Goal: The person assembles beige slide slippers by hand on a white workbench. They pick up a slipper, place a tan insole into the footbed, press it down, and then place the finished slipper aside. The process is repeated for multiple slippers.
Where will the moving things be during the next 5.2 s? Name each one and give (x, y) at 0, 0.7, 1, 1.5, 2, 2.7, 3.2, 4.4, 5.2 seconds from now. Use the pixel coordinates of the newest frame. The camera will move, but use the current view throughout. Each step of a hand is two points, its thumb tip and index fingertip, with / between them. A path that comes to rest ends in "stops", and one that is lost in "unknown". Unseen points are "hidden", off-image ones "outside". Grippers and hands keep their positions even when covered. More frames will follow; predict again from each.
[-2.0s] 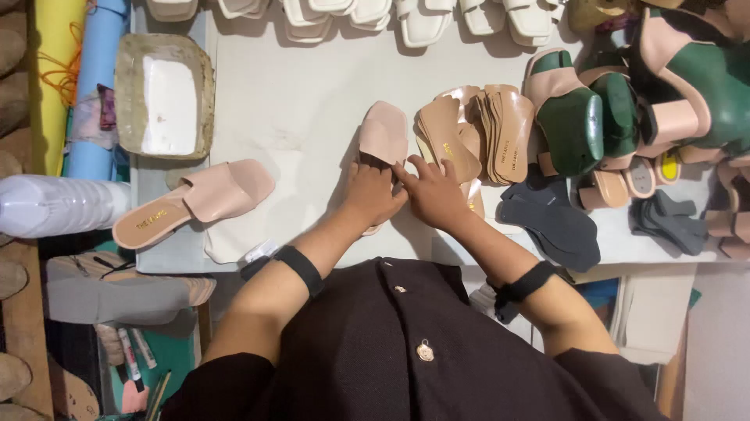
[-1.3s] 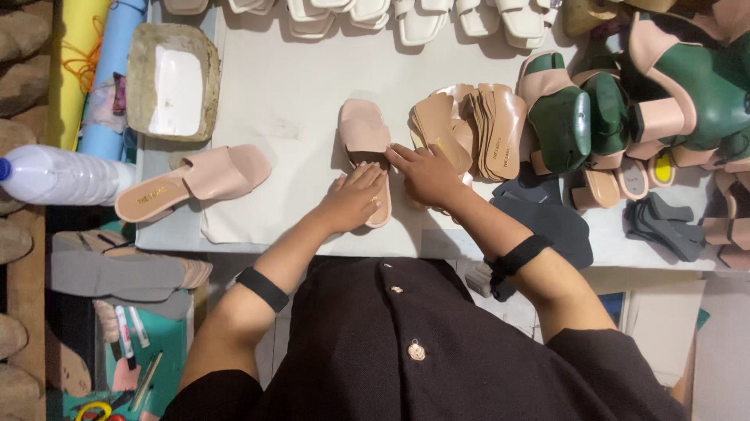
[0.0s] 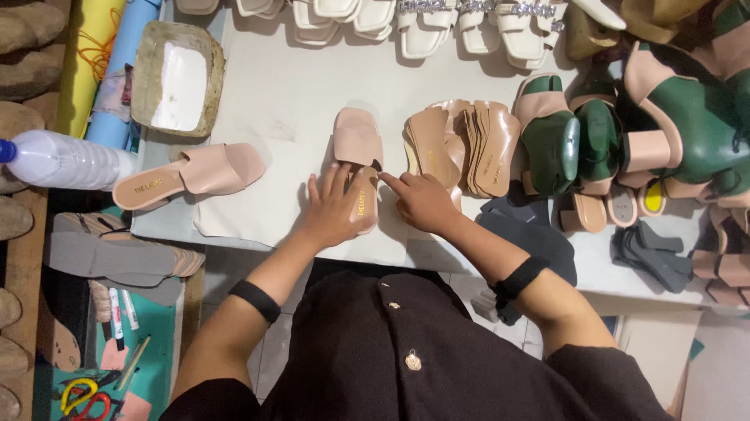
left hand: (375, 222)/(359, 173) (358, 205)/(346, 169) (355, 209)/(341, 167) (360, 223)/(339, 171) (360, 220)/(337, 177) (351, 224)/(326, 193) (356, 213)/(328, 191) (349, 204)/(352, 170) (351, 193)/(362, 170)
right hand: (402, 204)/(383, 174) (372, 207)/(365, 168) (392, 202)/(365, 169) (362, 225)/(365, 161) (368, 203)/(371, 169) (371, 195)/(369, 169) (372, 195)/(371, 172) (330, 199)/(345, 166) (331, 217)/(360, 179)

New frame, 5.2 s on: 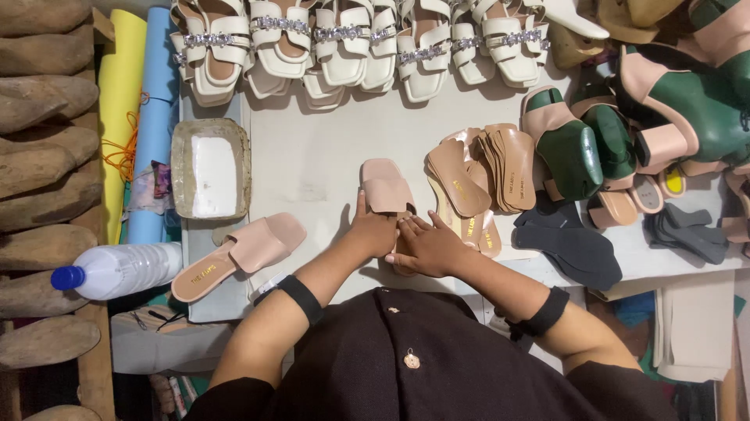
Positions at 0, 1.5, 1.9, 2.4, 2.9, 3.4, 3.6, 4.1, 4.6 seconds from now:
left hand: (396, 232)/(400, 208) (392, 221)/(393, 206) (388, 226)/(388, 219) (391, 219)/(394, 205) (392, 224)/(394, 212) (406, 266)/(394, 217) (406, 266)/(395, 216) (404, 265)/(394, 214) (400, 228)/(393, 205)
right hand: (389, 260)/(404, 218) (398, 257)/(405, 223) (397, 270)/(400, 225) (411, 301)/(405, 257) (408, 286)/(407, 245) (414, 267)/(409, 238) (416, 260)/(407, 233) (406, 245)/(402, 219) (406, 239)/(401, 214)

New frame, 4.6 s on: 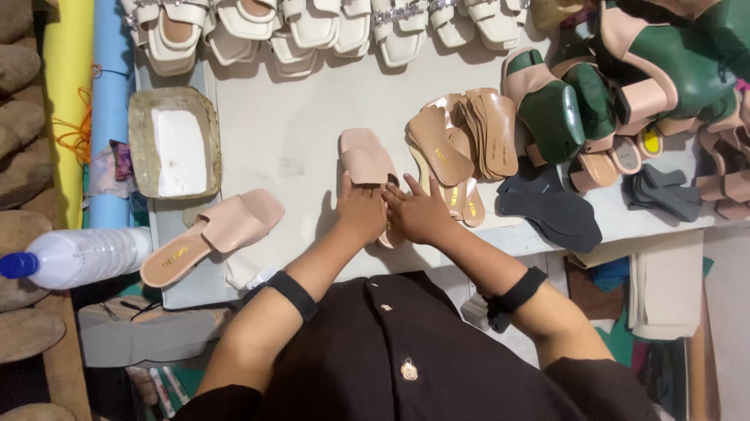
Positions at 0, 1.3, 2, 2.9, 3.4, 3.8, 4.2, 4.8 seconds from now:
left hand: (384, 204)/(376, 180) (387, 237)/(380, 203) (381, 256)/(387, 224) (384, 251)/(392, 247) (381, 255)/(387, 249) (385, 243)/(384, 212) (390, 230)/(387, 197) (307, 224)/(300, 198)
right hand: (390, 214)/(385, 189) (388, 201)/(388, 183) (407, 242)/(402, 231) (407, 257)/(403, 251) (405, 259)/(399, 253) (404, 241)/(399, 215) (399, 225)/(399, 193) (393, 198)/(398, 154)

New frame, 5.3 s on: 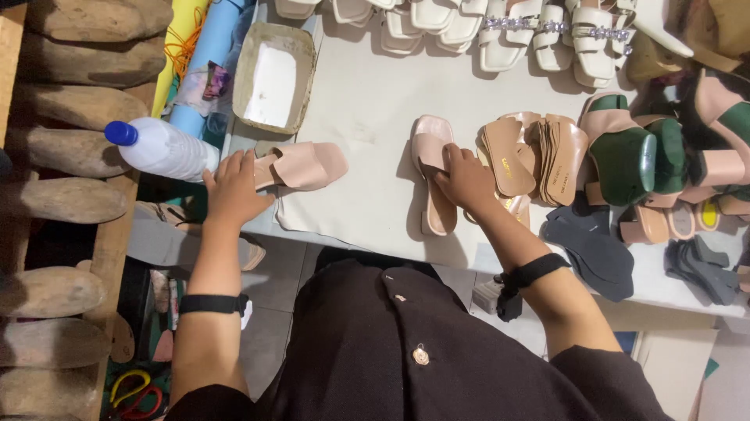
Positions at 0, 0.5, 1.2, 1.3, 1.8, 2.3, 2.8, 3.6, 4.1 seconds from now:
beige slide slipper with tan insole: (434, 173) (433, 169) (354, 188) (345, 191) (334, 194) (329, 200) (337, 194) (301, 207) (266, 215)
beige slide slipper with tan insole: (282, 170) (277, 169) (223, 199) (217, 199) (149, 165) (149, 165) (149, 165) (172, 203) (124, 205)
small round grey-beige disc: (268, 146) (268, 146) hidden hidden hidden (289, 156) (344, 75) (325, 82) (325, 82)
left hand: (272, 200)/(251, 150) (276, 193)/(252, 171) (261, 186)/(242, 168) (247, 165)/(238, 153) (253, 148)/(248, 144) (290, 159)/(284, 151) (335, 216)/(314, 188) (252, 228)/(219, 211) (235, 223)/(199, 216)
right hand: (437, 178)/(448, 148) (448, 158)/(454, 146) (371, 180)/(377, 147) (357, 180)/(368, 159) (349, 213)/(364, 164) (304, 163)/(301, 159) (352, 127)/(354, 94) (321, 206)/(295, 203) (282, 217)/(247, 212)

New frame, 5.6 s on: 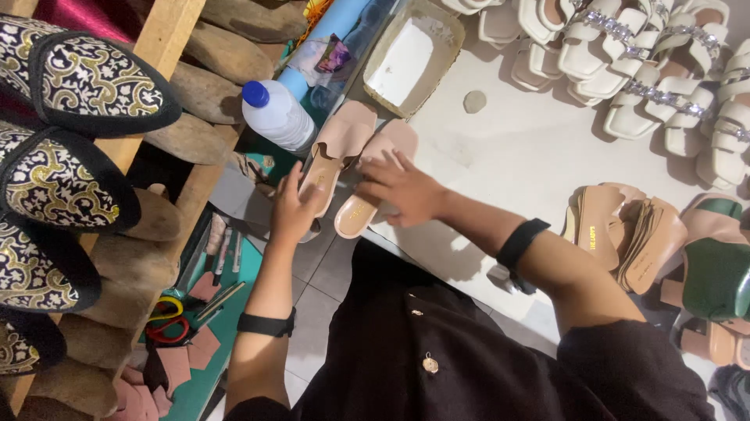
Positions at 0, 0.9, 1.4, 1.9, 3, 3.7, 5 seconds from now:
beige slide slipper with tan insole: (374, 178) (377, 175) (391, 172) (393, 166) (451, 199) stops
beige slide slipper with tan insole: (332, 158) (330, 159) (341, 157) (344, 155) (384, 168) stops
left hand: (320, 189)/(299, 163) (326, 205)/(285, 170) (331, 212)/(308, 179) (332, 209)/(312, 176) (533, 225)/(545, 201) (742, 340)/(745, 333) outside
right hand: (394, 220)/(360, 188) (368, 251)/(351, 239) (364, 240)/(330, 209) (372, 240)/(348, 232) outside outside outside

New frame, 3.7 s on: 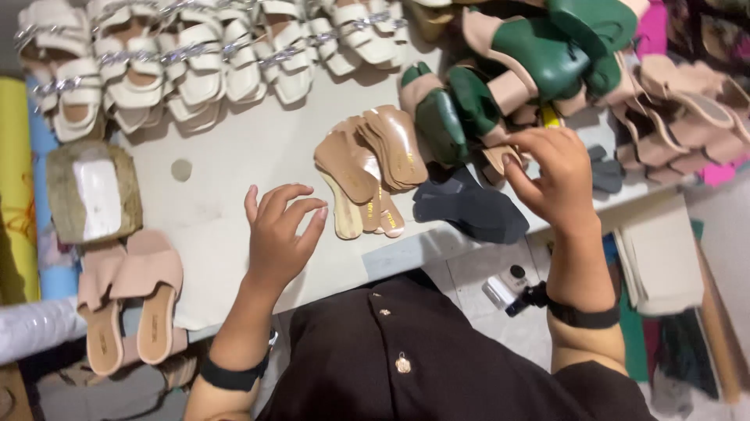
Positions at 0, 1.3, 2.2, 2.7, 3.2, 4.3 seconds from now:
beige slide slipper with grey footbed: (686, 96) (686, 96) (699, 118) (720, 135) (495, 167) (243, 240)
beige slide slipper with grey footbed: (721, 84) (721, 84) (701, 141) outside (720, 124) (274, 230)
left hand: (324, 214)/(320, 208) (645, 208)/(657, 149) (649, 167)/(672, 143) (628, 201)/(674, 184) (488, 246)/(491, 223) (262, 298)/(253, 275)
right hand: (508, 157)/(512, 141) (643, 181)/(682, 161) (628, 173)/(657, 159) (660, 181)/(695, 170) (643, 192)/(703, 172) (313, 274)/(316, 241)

